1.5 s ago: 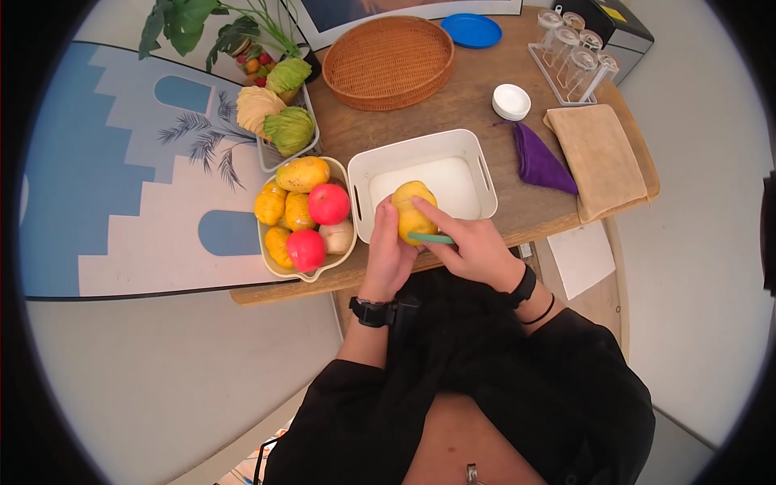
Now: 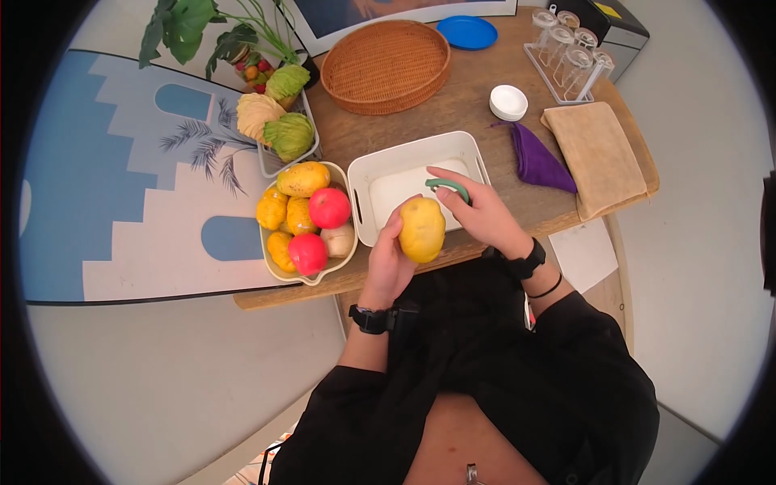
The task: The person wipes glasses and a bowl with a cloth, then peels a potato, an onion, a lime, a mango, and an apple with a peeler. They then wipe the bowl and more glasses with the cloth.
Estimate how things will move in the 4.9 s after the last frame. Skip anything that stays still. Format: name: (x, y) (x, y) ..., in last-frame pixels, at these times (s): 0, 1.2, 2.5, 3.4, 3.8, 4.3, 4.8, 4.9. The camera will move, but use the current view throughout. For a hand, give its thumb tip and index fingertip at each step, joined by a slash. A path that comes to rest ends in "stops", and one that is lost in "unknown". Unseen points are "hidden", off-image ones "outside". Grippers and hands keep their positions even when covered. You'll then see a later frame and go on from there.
yellow potato: (421, 229) (415, 221) (416, 207) (413, 221) (415, 226) (419, 218) (414, 220) (419, 229)
green peeler: (447, 187) (446, 187) (425, 244) (439, 220) (434, 224) (441, 208) (430, 237) (436, 222)
right hand: (438, 198)/(429, 171) (437, 203)/(431, 176) (425, 245)/(412, 204) (434, 225)/(426, 189) (433, 228)/(421, 188) (432, 218)/(422, 184) (431, 242)/(415, 197) (432, 230)/(421, 187)

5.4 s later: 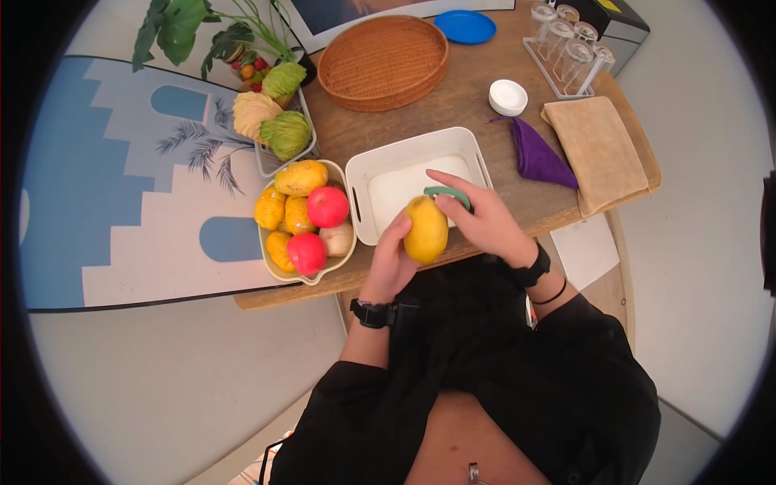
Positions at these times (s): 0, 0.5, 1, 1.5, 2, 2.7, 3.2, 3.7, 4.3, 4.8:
yellow potato: (426, 229) (416, 207) (435, 246) (419, 206) (426, 228) (404, 216) (431, 192) (442, 187) (266, 225) (274, 228)
green peeler: (447, 193) (434, 238) (446, 197) (437, 238) (454, 184) (471, 193) (470, 191) (465, 194) (449, 211) (464, 191)
left hand: (401, 217)/(428, 202) (388, 204)/(418, 191) (421, 234)/(438, 210) (394, 201)/(422, 186) (428, 230)/(422, 194) (402, 224)/(397, 195) (419, 206)/(423, 179) (435, 206)/(433, 177) (293, 228)/(256, 202) (396, 249)/(387, 224)
right hand: (436, 211)/(426, 183) (432, 244)/(424, 191) (438, 207)/(424, 178) (438, 242)/(424, 197) (445, 196)/(437, 171) (462, 200)/(455, 184) (462, 202)/(452, 190) (457, 202)/(446, 187) (443, 218)/(436, 202) (458, 216)/(454, 183)

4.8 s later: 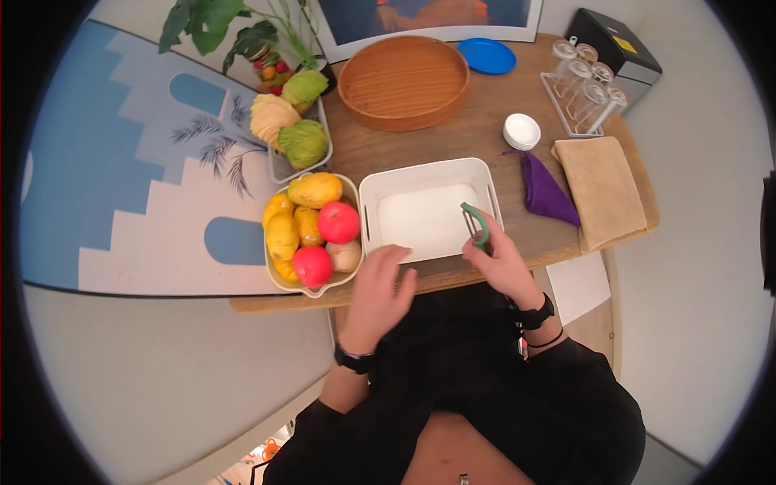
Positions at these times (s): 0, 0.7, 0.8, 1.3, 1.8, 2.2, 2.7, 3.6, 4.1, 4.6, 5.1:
green peeler: (477, 222) (490, 172) (486, 171) (491, 179) stops
white plastic tub: (429, 210) (419, 168) (415, 159) stops
purple cloth: (546, 194) (546, 194) (546, 194) (543, 190) (542, 191) (503, 234) (454, 237) (443, 220) (440, 200) (491, 206) (470, 235)
left hand: (406, 272)/(401, 247) (429, 214)/(424, 210) (424, 204)/(419, 200) (421, 195)/(418, 191) (425, 213)/(423, 196) (479, 243)/(486, 228) (450, 237)/(429, 206) (444, 224)/(390, 179) (410, 206)/(372, 178) (430, 229)/(409, 203) (462, 253)/(465, 220)
right hand: (468, 246)/(468, 213) (501, 190)/(498, 172) (507, 181)/(504, 166) (541, 213)/(546, 183) (556, 203)/(556, 182) (518, 241)/(512, 210) (462, 263)/(458, 235) (455, 239)/(450, 221) (487, 216)/(482, 198) (477, 207)/(476, 187) (467, 251)/(462, 228)

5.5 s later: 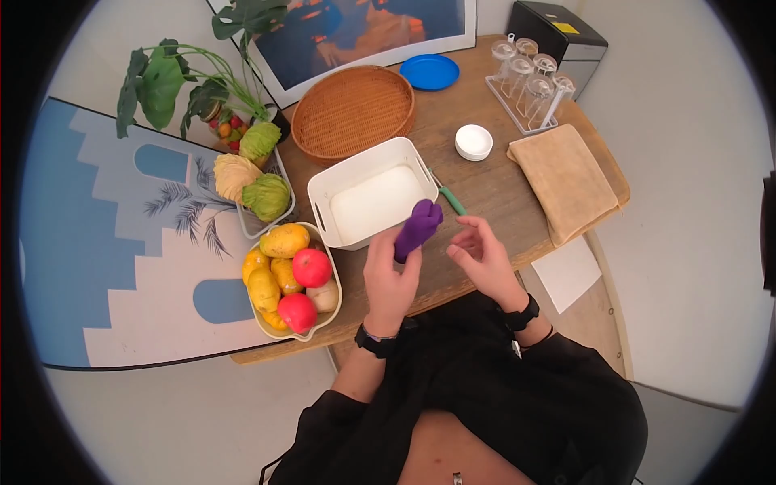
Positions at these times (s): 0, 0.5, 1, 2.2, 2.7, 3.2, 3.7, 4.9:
white plastic tub: (372, 192) (372, 192) (377, 203) (401, 246) stops
purple cloth: (418, 228) (504, 214) (522, 202) stops
stack of small white bowls: (473, 142) (473, 142) (473, 142) (401, 217) (359, 255) (377, 243) (391, 242) (371, 248)
left hand: (423, 250)/(412, 232) (479, 259)/(484, 228) (402, 246)/(399, 234) (396, 279)/(367, 242) (359, 275)/(344, 239) (371, 263)/(364, 237) (390, 256)/(375, 230) (391, 274)/(369, 238)
right hand: (450, 252)/(457, 217) (558, 209)/(506, 184) (552, 208)/(566, 197) (409, 245)/(394, 189) (370, 277)/(354, 240) (390, 264)/(383, 225) (412, 265)/(402, 226) (432, 249)/(426, 234)

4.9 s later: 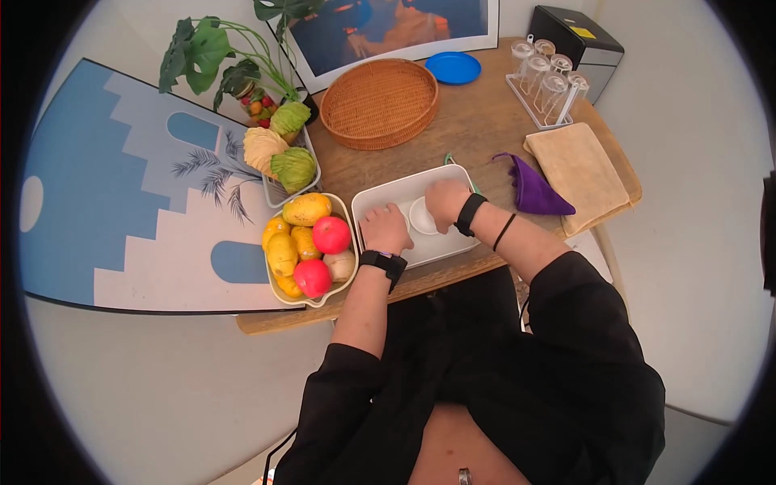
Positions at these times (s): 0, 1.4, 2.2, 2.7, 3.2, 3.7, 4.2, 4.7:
stack of small white bowls: (390, 221) (392, 219) (405, 210) (399, 220) (383, 201) (390, 218) (384, 223) hidden
small white bowl: (424, 216) (423, 220) (428, 217) (424, 215) (429, 197) (428, 205) (411, 212) hidden
left hand: (407, 248)/(389, 213) (404, 244)/(392, 212) (417, 237)/(415, 196) (406, 247)/(392, 207) (396, 227)/(374, 188) (401, 245)/(395, 212) (400, 248)/(387, 207) (383, 240)/(375, 206)
right hand: (448, 226)/(444, 212) (435, 240)/(428, 209) (443, 219)/(430, 200) (432, 238)/(421, 209) (440, 224)/(430, 189) (438, 230)/(432, 195) (418, 238)/(415, 203) (394, 246)/(386, 218)

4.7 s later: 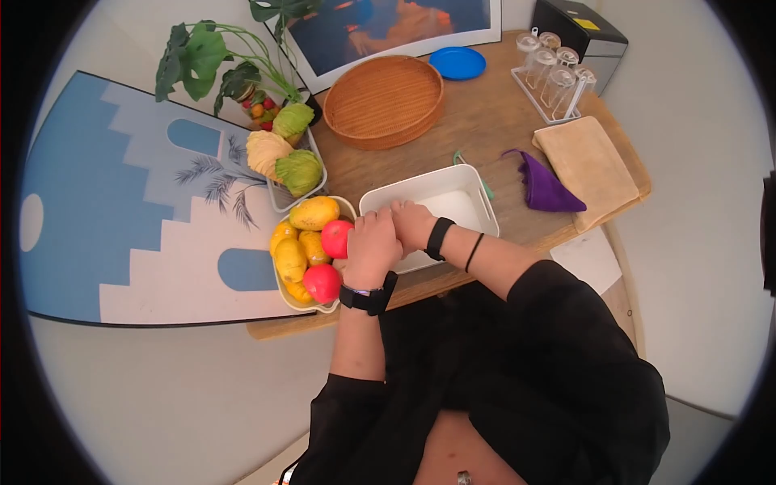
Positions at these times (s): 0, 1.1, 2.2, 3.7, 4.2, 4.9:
purple cloth: (546, 189) (486, 199) (459, 195) (482, 212) (473, 211) (460, 225)
small white bowl: hidden hidden hidden (406, 220) (435, 205) (449, 221)
left hand: (393, 243)/(384, 209) (466, 216)/(430, 151) (445, 229)/(437, 206) (405, 241)/(395, 209) (438, 234)/(419, 169) (435, 240)/(444, 213)
right hand: (405, 248)/(395, 219) (512, 201)/(492, 178) (471, 210)/(478, 192) (518, 190)/(470, 188) (490, 204)/(462, 192) (448, 242)/(447, 211)

